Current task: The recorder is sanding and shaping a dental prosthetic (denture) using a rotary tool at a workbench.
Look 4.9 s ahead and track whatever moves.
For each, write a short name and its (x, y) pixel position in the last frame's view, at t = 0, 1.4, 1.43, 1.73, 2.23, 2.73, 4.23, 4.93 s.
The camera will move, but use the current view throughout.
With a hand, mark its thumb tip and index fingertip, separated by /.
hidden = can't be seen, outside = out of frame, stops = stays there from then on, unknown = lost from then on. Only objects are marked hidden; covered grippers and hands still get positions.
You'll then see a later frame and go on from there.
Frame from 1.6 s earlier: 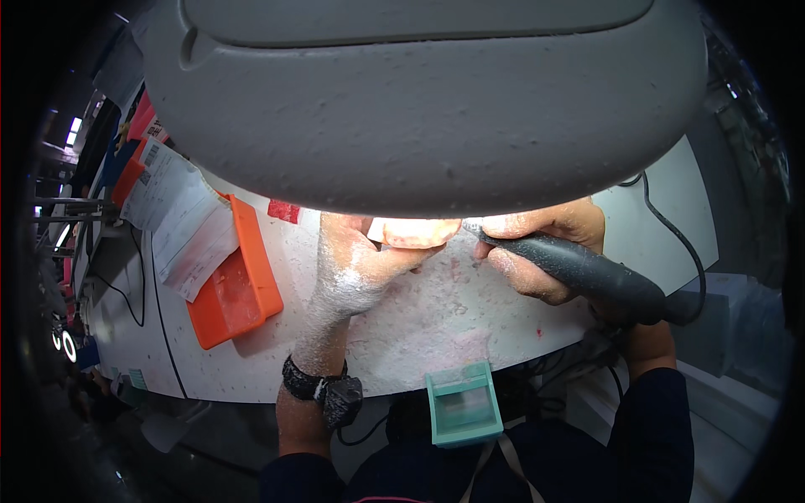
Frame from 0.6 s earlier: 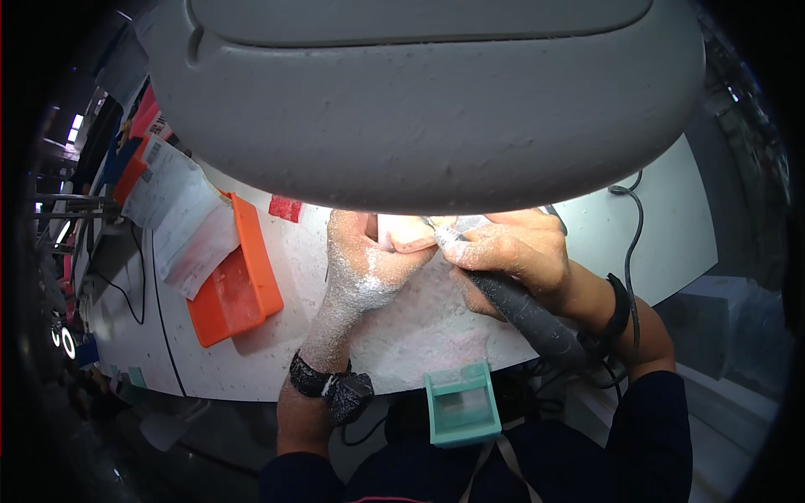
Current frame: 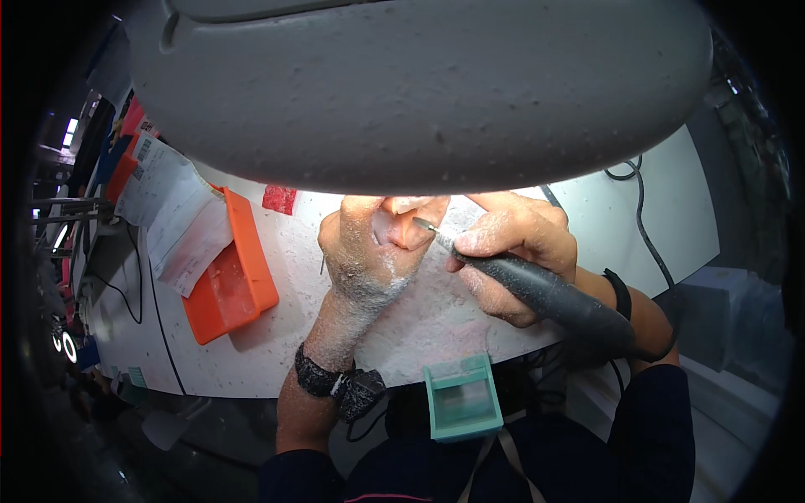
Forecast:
dark gray corded rotary tool: (538, 287) (528, 308) (528, 308) (520, 306) (520, 302) (532, 273) (545, 263) (508, 308)
left hand: (431, 213)/(392, 177) (418, 207)/(404, 193) (418, 205)/(404, 194) (428, 207)/(408, 190) (445, 220)/(396, 164) (452, 210)/(436, 190) (447, 209)/(435, 198) (449, 215)/(414, 166)
right hand: (460, 267)/(464, 243) (464, 290)/(464, 262) (463, 289)/(463, 260) (461, 284)/(459, 261) (455, 279)/(453, 254) (458, 257)/(459, 236) (469, 255)/(471, 221) (454, 271)/(454, 257)

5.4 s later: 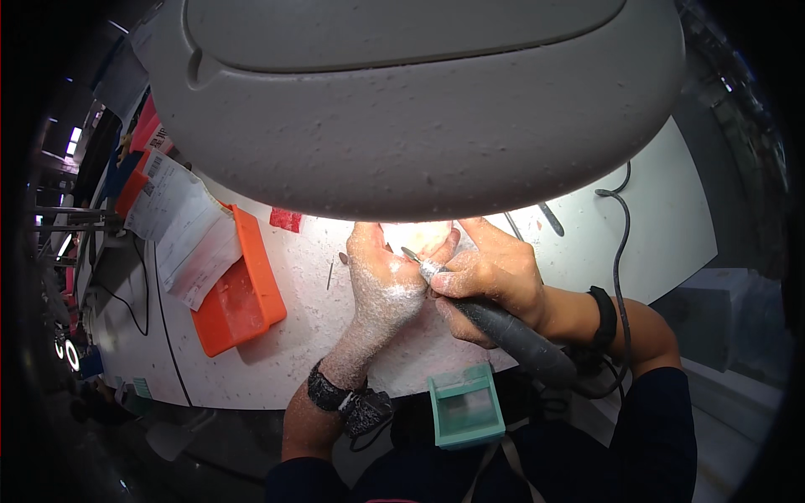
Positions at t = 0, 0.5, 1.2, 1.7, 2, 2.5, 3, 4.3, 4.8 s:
dark gray corded rotary tool: (501, 327) (506, 324) (513, 329) (514, 332) (515, 326) (515, 326) (520, 318) (512, 325) (526, 297)
left hand: (454, 228)/(414, 201) (440, 229)/(406, 207) (433, 228)/(409, 200) (435, 225)/(409, 200) (436, 226)/(412, 197) (437, 231)/(408, 210) (453, 234)/(424, 214) (443, 234)/(412, 204) (429, 225)/(407, 197)
right hand: (450, 292)/(450, 286) (453, 291)/(459, 286) (453, 300)/(457, 286) (457, 301)/(453, 291) (456, 302)/(456, 283) (454, 296)/(452, 284) (454, 301)/(454, 278) (458, 297)/(455, 287) (459, 294)/(462, 261)

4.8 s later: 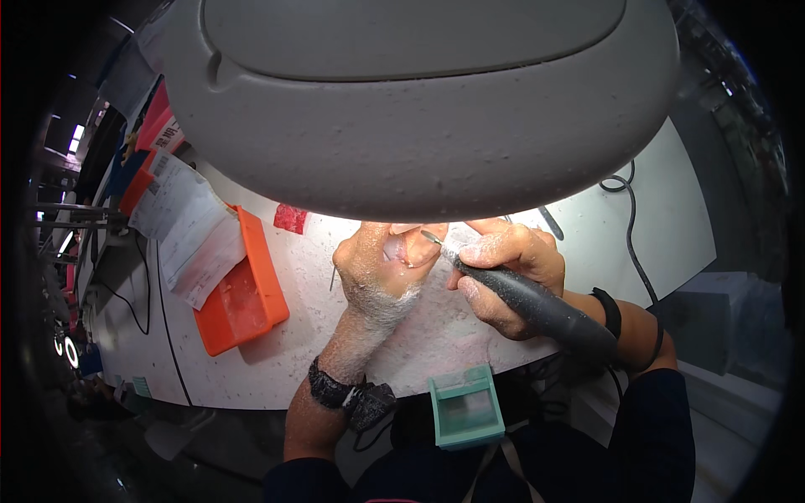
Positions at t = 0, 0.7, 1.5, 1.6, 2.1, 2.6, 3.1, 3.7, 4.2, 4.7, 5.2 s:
dark gray corded rotary tool: (527, 298) (523, 311) (528, 313) (527, 304) (512, 321) (523, 303) (515, 309) (507, 331) (518, 314) (516, 335) (526, 326)
left hand: (432, 227)/(410, 198) (422, 225)/(423, 208) (424, 229)/(414, 209) (429, 226)/(413, 203) (448, 227)/(417, 200) (449, 228)/(417, 194) (453, 228)/(413, 190) (442, 225)/(413, 198) (435, 229)/(408, 196) (437, 235)/(406, 198) (448, 236)/(413, 203)
right hand: (461, 295)/(464, 262) (464, 301)/(464, 272) (466, 303)/(468, 279) (464, 297)/(469, 276) (458, 287)/(457, 268) (459, 284)/(462, 257) (454, 286)/(458, 260) (456, 297)/(453, 289) (458, 293)/(463, 269) (458, 307)/(458, 286) (464, 297)/(464, 270)

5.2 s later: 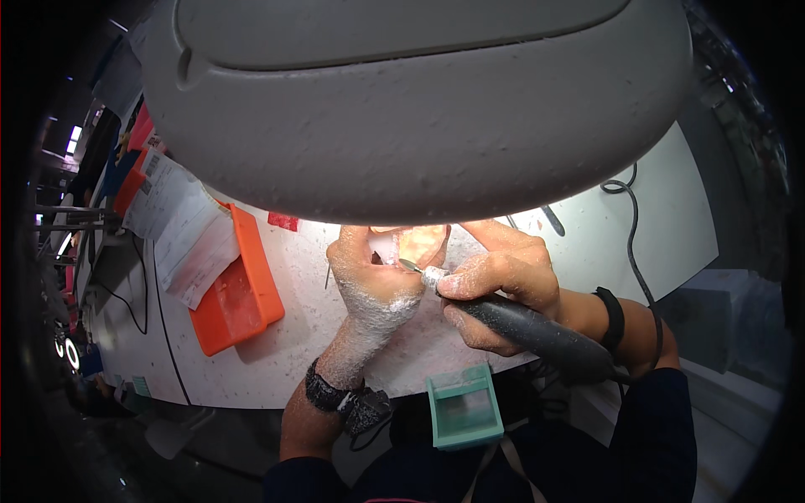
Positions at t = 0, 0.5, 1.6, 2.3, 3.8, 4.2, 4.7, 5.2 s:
pink denture on white model base: (410, 244) (413, 240) (413, 238) (411, 241) (438, 239) (436, 237) (433, 234) (426, 238)
dark gray corded rotary tool: (522, 326) (516, 313) (531, 299) (529, 305) (585, 277) (539, 311) (532, 299) (515, 315)
left hand: (441, 234)/(405, 200) (454, 232)/(422, 203) (454, 239)/(428, 204) (452, 244)/(436, 215) (441, 239)/(421, 186) (428, 228)/(433, 214) (436, 230)/(438, 213) (431, 243)/(413, 212)
right hand: (459, 296)/(457, 269) (460, 275)/(463, 253) (471, 273)/(476, 249) (470, 278)/(474, 253) (523, 258)/(544, 216) (486, 273)/(485, 260) (482, 269)/(487, 245) (485, 280)/(500, 247)

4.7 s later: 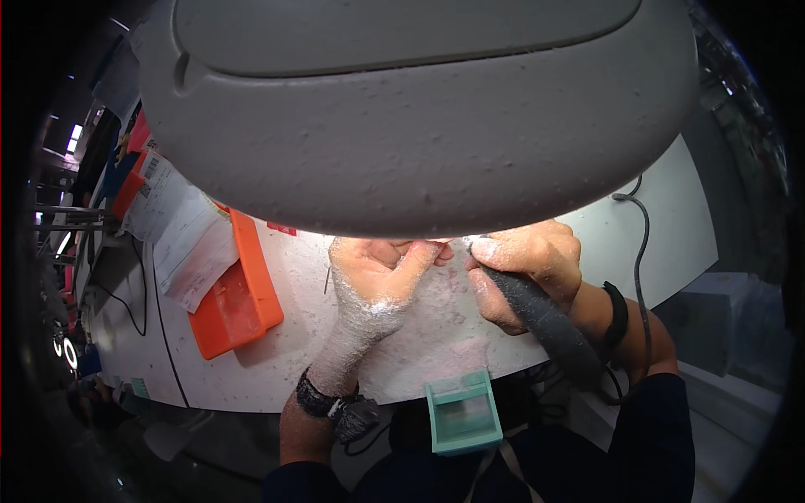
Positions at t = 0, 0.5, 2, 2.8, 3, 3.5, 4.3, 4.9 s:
pink denture on white model base: (434, 240) (427, 244) (447, 251) (403, 248) (403, 240) (403, 239) (405, 248) (408, 248)
dark gray corded rotary tool: (535, 309) (517, 325) (561, 222) (564, 294) (558, 299) (548, 319) (551, 325) (556, 301)
left hand: (437, 236)/(438, 219) (431, 249)/(413, 217) (478, 264)/(432, 206) (446, 243)/(391, 194) (443, 249)/(389, 200) (448, 249)/(371, 201) (451, 254)/(387, 205) (447, 251)/(385, 186)
right hand: (483, 277)/(490, 254) (486, 289)/(503, 256) (471, 225)/(477, 164) (488, 282)/(496, 250) (481, 279)/(482, 252) (471, 300)/(480, 279) (473, 301)/(470, 284) (475, 296)/(484, 260)

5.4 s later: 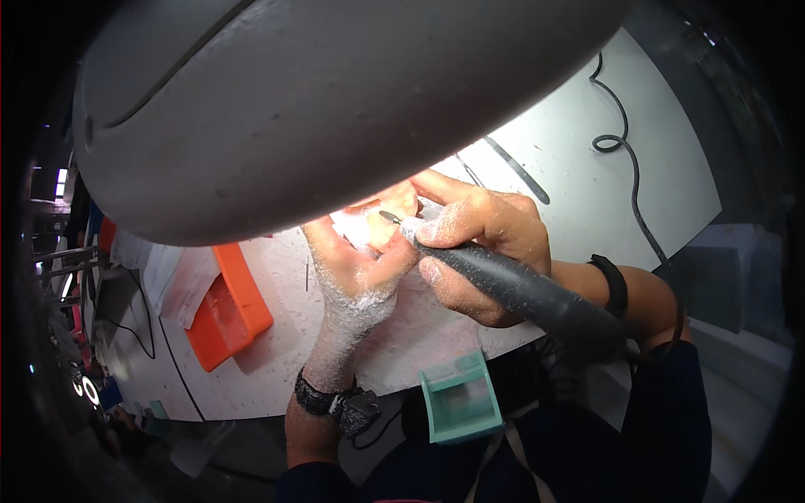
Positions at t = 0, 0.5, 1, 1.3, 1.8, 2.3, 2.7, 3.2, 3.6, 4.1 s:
pink denture on white model base: (376, 221) (359, 245) (367, 259) (369, 261) (425, 258) (423, 290) (421, 296) (407, 257) (374, 259) (377, 252)
dark gray corded rotary tool: (518, 287) (546, 321) (529, 302) (550, 215) (601, 175) (586, 188) (572, 191) (575, 196) (548, 254) (527, 241)
left hand: (426, 227)/(335, 159) (419, 238)/(308, 214) (442, 285)/(289, 204) (437, 263)/(307, 207) (469, 290)/(366, 244) (486, 331)/(376, 299) (469, 319)/(363, 281) (381, 276)/(334, 179) (296, 251)/(351, 195) (352, 258)/(361, 186)
right hand: (432, 265)/(432, 233) (474, 325)/(450, 303) (471, 324)/(477, 290) (427, 230)/(417, 196) (447, 183)/(449, 142) (462, 206)/(461, 159) (439, 206)/(441, 161) (442, 191)/(447, 154) (486, 248)/(475, 203) (479, 272)/(459, 225)

